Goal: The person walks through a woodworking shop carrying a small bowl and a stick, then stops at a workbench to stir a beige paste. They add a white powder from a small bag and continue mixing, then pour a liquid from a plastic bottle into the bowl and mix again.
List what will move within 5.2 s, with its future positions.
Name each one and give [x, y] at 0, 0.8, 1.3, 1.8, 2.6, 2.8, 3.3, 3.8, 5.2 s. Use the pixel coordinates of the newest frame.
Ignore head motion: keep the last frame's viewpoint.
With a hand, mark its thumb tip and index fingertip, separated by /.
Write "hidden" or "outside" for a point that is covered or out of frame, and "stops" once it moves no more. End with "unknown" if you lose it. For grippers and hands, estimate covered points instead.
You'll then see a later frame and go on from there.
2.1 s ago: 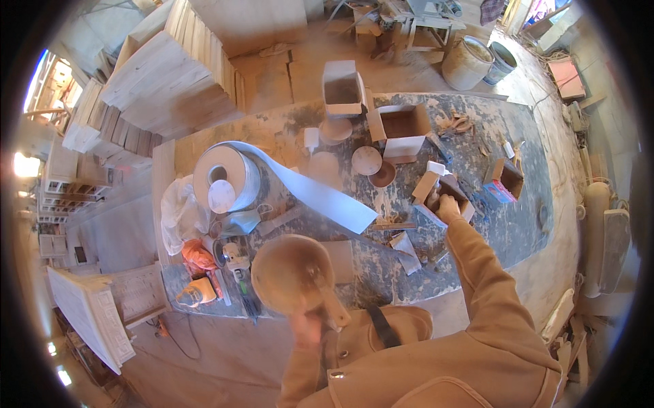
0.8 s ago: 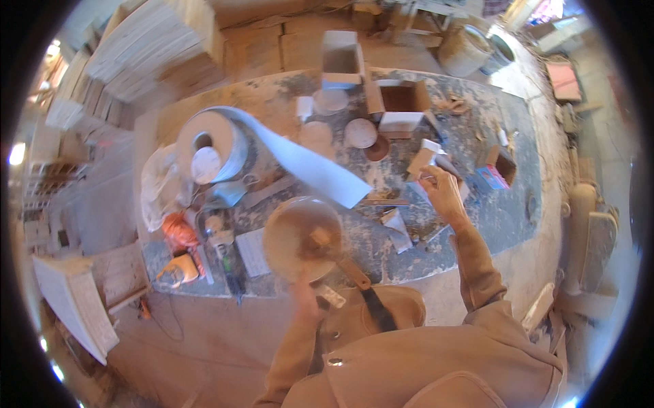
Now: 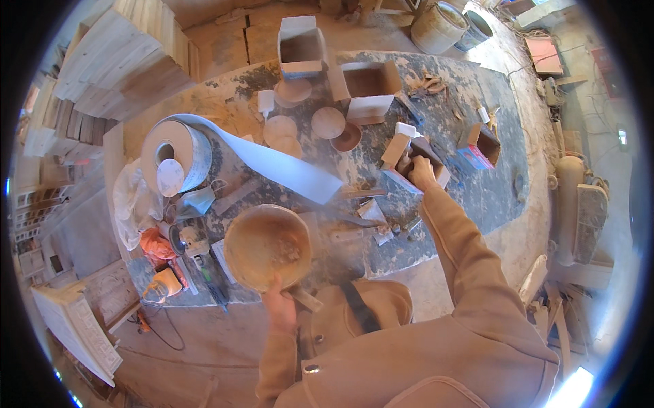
round metal bowl with a short handle: [268, 248] [294, 237] [273, 255] [219, 334] [207, 404] [193, 402] [182, 407] outside [104, 380]
putty knife with a wooden handle: [345, 236] hidden hidden [246, 298] [190, 407] [178, 402] [163, 407] [148, 407] [99, 377]
left hand: [275, 273]/[272, 262] [299, 262]/[294, 253] [281, 281]/[279, 274] [237, 347]/[234, 338] [216, 407]/[215, 403] [201, 406]/[201, 403] outside outside [108, 385]/[107, 382]
right hand: [409, 171]/[409, 165] [319, 243]/[314, 226] [351, 230]/[348, 222] [256, 300]/[249, 293] [190, 404]/[187, 402] [178, 399]/[176, 398] [163, 406]/[162, 406] [148, 407]/[147, 406] [100, 377]/[100, 377]

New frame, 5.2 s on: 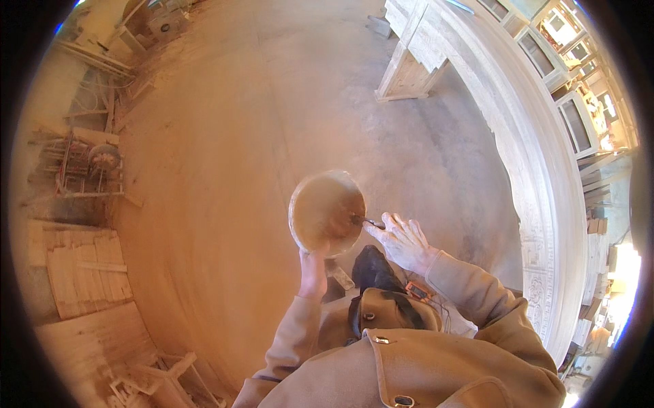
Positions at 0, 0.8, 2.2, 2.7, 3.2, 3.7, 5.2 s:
round metal bowl with a short handle: [327, 213] [303, 54] outside outside outside outside outside
putty knife with a wooden handle: [372, 223] [330, 50] outside outside outside outside outside
left hand: [322, 243]/[323, 232] [300, 66]/[295, 63] outside outside outside outside outside
right hand: [387, 243]/[370, 225] [339, 55]/[327, 49] outside outside outside outside outside

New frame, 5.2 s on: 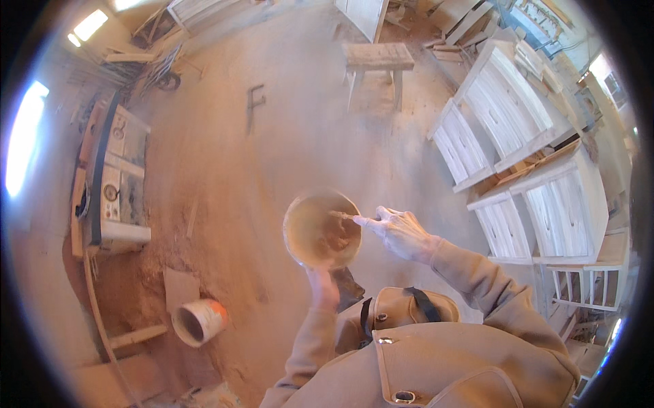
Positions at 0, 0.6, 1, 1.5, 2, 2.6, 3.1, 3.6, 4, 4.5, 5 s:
round metal bowl with a short handle: [322, 230] [284, 133] [273, 84] [272, 45] [282, 13] outside outside outside outside outside outside
putty knife with a wooden handle: [350, 217] [300, 121] [287, 61] [278, 25] [283, 3] outside outside outside outside outside outside
left hand: [329, 262]/[321, 249] [285, 153]/[286, 149] [275, 96]/[276, 94] [273, 52]/[273, 52] [284, 15]/[283, 17] outside outside outside stops
right hand: [386, 236]/[359, 221] [323, 134]/[308, 120] [294, 71]/[291, 64] [282, 30]/[282, 27] [283, 5]/[285, 4] outside outside outside outside outside outside

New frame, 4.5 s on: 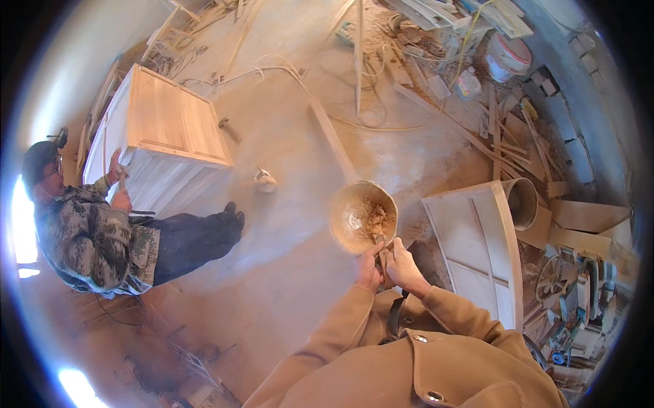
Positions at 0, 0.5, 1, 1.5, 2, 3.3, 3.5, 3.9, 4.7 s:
round metal bowl with a short handle: [363, 217] [349, 192] [349, 214] [312, 227] [313, 224] [307, 215] [308, 216] [308, 212] [326, 175]
putty knife with a wooden handle: [383, 257] [376, 226] [378, 252] [336, 260] [339, 245] [331, 235] [332, 236] [331, 233] [339, 206]
wooden paddle stick coated in white paste: hidden hidden hidden hidden [308, 180] [317, 176] [317, 175] [323, 169] [349, 183]
left hand: [380, 242]/[381, 237] [369, 217]/[369, 217] [367, 240]/[375, 244] [329, 249]/[333, 250] [330, 234]/[336, 235] [324, 226]/[325, 226] [325, 226]/[326, 228] [325, 224]/[327, 225] [340, 199]/[336, 198]
right hand: [387, 253]/[390, 247] [404, 191]/[405, 191] [411, 184]/[413, 181] [338, 193]/[336, 184] [315, 186]/[309, 180] [322, 178]/[318, 175] [323, 175]/[322, 172] [331, 165]/[332, 168] [367, 181]/[366, 183]

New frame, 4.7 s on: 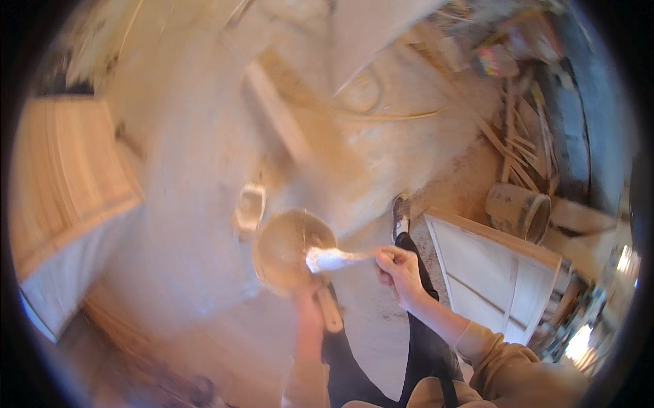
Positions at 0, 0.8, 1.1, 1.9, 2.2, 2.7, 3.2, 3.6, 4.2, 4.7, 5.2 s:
round metal bowl with a short handle: [294, 253] [572, 159] [592, 129] hidden hidden hidden hidden hidden hidden hidden hidden
putty knife with a wooden handle: [327, 303] [574, 220] [603, 172] hidden hidden hidden hidden hidden hidden hidden hidden
wooden paddle stick coated in white paste: [340, 258] [589, 203] [602, 171] hidden hidden hidden [592, 62] [587, 69] [583, 82] [584, 69] [543, 34]
round red plastic bucket lid: [537, 28] [537, 28] [537, 28] [537, 28] [537, 28] [537, 28] [537, 28] [537, 28] [523, 27] [559, 40] [561, 65]
left hand: [323, 280]/[312, 269] [548, 199]/[541, 190] [579, 156]/[571, 148] unknown
right hand: [376, 256]/[372, 258] [590, 225]/[589, 224] [603, 197]/[602, 195] unknown

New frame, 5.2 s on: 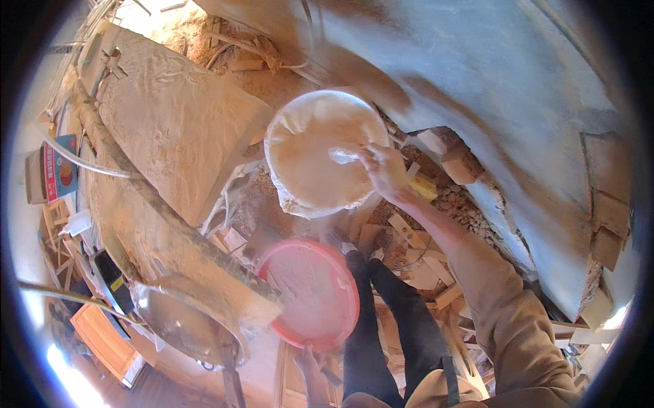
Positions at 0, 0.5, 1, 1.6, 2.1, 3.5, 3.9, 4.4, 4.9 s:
wooden paddle stick coated in white paste: [350, 155] hidden hidden hidden [352, 148] [403, 138] [302, 298] [210, 346] [227, 359]
round red plastic bucket lid: [308, 294] [293, 305] [288, 301] [306, 303] [323, 300] [331, 304] [332, 306] [337, 316] [345, 233]
left hand: [306, 341]/[312, 353] [303, 339]/[308, 352] [301, 333]/[305, 345] [311, 347]/[315, 358] [325, 343]/[333, 353] [335, 327]/[344, 341] [336, 320]/[341, 334] [345, 327]/[347, 329] [349, 278]/[353, 286]
right hand: [361, 153]/[362, 158] [325, 158]/[325, 158] [331, 160]/[331, 160] [338, 154]/[338, 153] [369, 137]/[375, 141] [460, 135]/[452, 151] [560, 296]/[481, 307] [276, 367]/[243, 350] [311, 368]/[257, 374]

